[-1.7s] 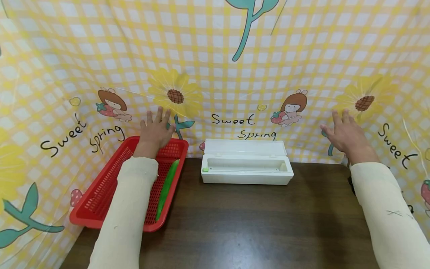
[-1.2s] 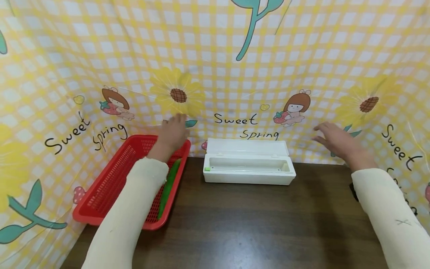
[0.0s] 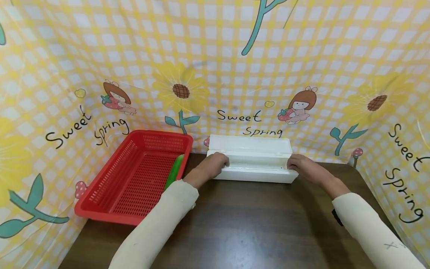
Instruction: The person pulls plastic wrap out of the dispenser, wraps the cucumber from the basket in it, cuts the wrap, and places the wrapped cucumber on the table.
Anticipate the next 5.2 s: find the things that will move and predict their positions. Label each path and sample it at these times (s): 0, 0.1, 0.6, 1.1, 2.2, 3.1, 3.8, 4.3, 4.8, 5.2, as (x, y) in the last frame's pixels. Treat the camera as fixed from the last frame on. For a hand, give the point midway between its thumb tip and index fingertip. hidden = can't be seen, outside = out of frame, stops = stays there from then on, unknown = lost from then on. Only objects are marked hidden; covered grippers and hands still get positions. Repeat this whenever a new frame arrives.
clear plastic wrap sheet: hidden hidden (256, 161) (253, 165) (254, 160) (253, 161) (255, 162) (257, 165) (258, 167) (259, 169)
right hand: (280, 169) (280, 167) (276, 159) (269, 168) (270, 166) (272, 165) (278, 166) (284, 167) (288, 170) (291, 174)

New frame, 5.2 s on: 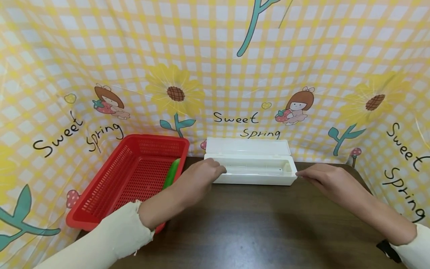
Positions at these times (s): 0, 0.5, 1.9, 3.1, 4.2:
clear plastic wrap sheet: (257, 173) (260, 179) (260, 182) (255, 213) (252, 214)
left hand: (213, 175) (212, 187) (211, 188) (214, 264) (216, 258)
right hand: (290, 177) (297, 188) (307, 188) (282, 256) (279, 262)

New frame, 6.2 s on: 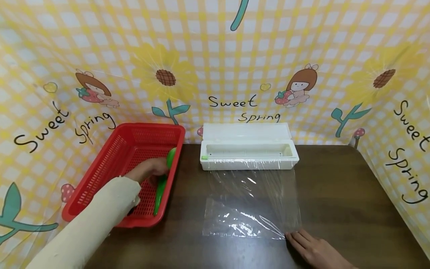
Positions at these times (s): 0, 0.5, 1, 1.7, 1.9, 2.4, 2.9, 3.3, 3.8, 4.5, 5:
green cucumber: hidden hidden (153, 167) (157, 151) (158, 149) (176, 153) (204, 171) (227, 185) (248, 200) (260, 214) (255, 216)

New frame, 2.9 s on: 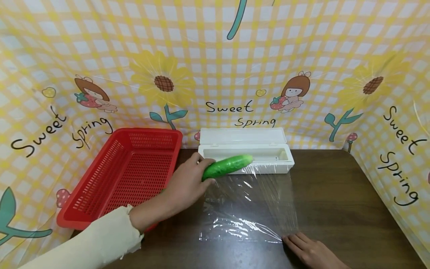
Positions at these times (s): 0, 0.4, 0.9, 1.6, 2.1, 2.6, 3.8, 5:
green cucumber: (202, 175) (224, 188) (244, 204) (257, 218) (252, 219) (257, 222) (252, 219) (249, 220)
left hand: (208, 170) (226, 186) (246, 203) (259, 216) (253, 218) (257, 221) (253, 220) (237, 231)
right hand: (277, 251) (276, 251) (276, 252) (277, 252) (277, 251) (277, 251) (279, 227) (279, 223)

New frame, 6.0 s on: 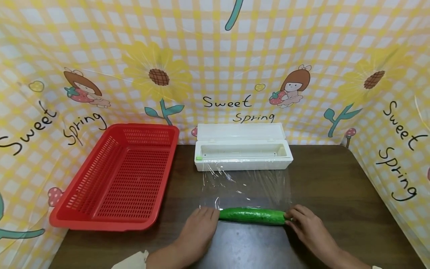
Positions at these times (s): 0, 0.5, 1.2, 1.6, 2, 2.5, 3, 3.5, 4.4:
right hand: (277, 220) (277, 218) (278, 217) (278, 218) (277, 216) (277, 217) (272, 216) (271, 213) (275, 215)

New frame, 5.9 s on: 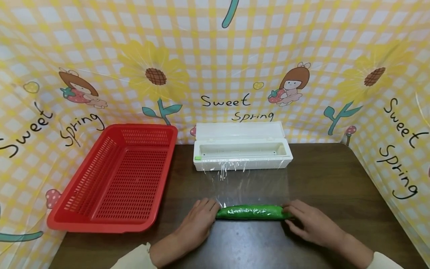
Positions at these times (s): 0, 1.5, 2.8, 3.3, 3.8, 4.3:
green cucumber: (250, 212) (248, 206) (246, 204) stops
right hand: (276, 215) (269, 207) (267, 201) (257, 203) stops

